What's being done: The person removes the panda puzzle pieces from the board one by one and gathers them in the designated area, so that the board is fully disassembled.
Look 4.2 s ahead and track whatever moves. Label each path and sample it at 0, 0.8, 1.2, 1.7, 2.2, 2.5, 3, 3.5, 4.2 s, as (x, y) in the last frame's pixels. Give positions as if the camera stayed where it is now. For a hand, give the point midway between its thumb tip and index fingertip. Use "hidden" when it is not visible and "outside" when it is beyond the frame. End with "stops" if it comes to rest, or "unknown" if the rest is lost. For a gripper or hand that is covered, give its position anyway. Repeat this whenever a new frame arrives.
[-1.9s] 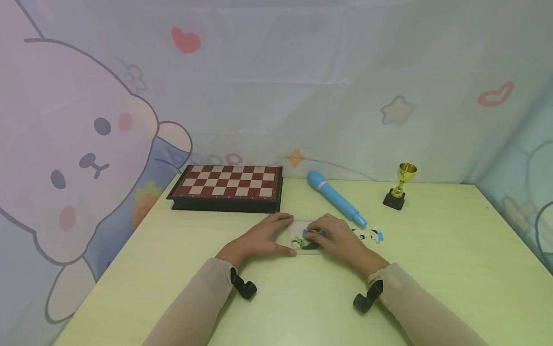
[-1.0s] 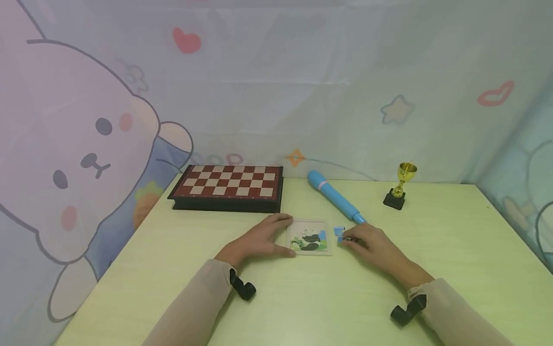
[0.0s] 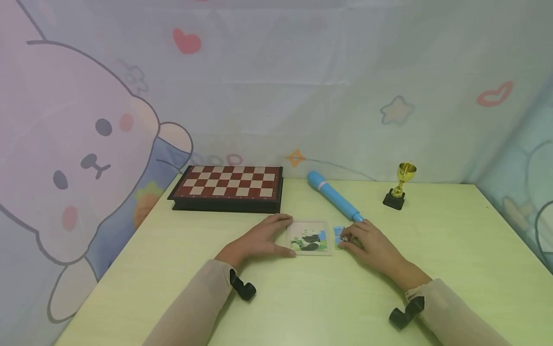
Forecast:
right hand: (335, 238) (335, 240) (336, 240) (333, 237) (297, 230) (298, 227) stops

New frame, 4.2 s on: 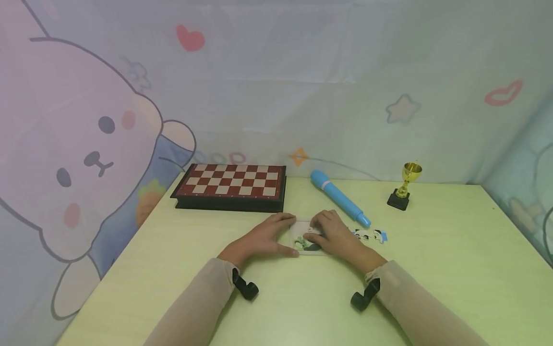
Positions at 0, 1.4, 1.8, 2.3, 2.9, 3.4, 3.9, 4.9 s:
black and white panda puzzle piece: hidden (312, 233) (311, 232) (311, 232) (312, 232) (320, 233) (356, 241) (364, 246)
right hand: (305, 227) (302, 229) (302, 230) (302, 231) (302, 230) (309, 232) (345, 240) (355, 240)

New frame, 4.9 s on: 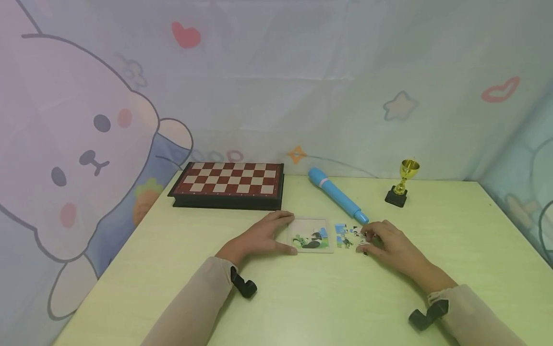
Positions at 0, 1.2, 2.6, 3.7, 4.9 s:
right hand: (353, 238) (339, 234) (312, 228) stops

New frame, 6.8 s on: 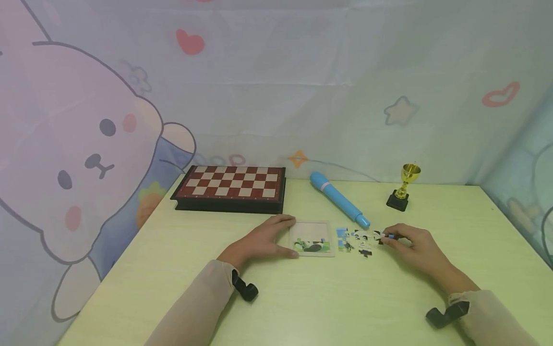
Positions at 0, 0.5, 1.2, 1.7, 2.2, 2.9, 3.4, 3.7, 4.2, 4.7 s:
blue and black panda puzzle piece: (389, 236) (389, 245) (387, 246) (385, 247) (384, 250) stops
right hand: (375, 235) (377, 243) (375, 245) (374, 243) (373, 246) (366, 241) (292, 239) stops

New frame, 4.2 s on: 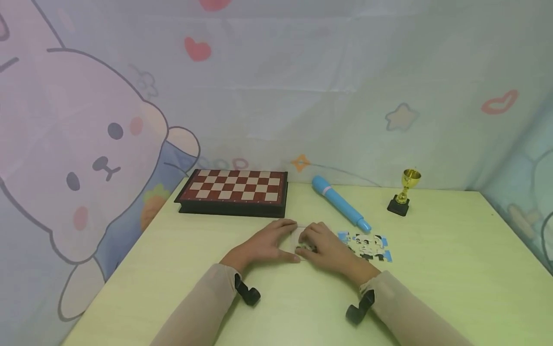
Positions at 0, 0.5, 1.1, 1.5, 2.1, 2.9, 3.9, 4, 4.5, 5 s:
green bamboo puzzle piece: (302, 247) (302, 246) (302, 245) (301, 244) (302, 244) (310, 243) (349, 267) stops
right hand: (295, 242) (295, 242) (294, 239) (294, 239) (293, 240) (299, 240) (340, 257) stops

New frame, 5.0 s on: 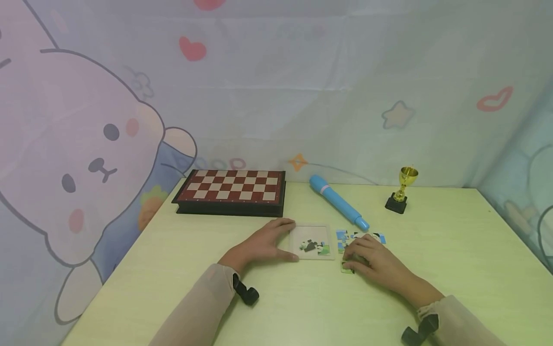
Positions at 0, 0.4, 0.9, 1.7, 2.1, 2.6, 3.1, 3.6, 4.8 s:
black and green panda puzzle piece: (308, 246) (308, 246) (308, 246) (309, 244) (309, 244) (309, 242) (311, 242) (347, 246) (367, 266)
right hand: (338, 258) (328, 250) (303, 240) (304, 241) (305, 240) (304, 238) (307, 238) (337, 242) (360, 258)

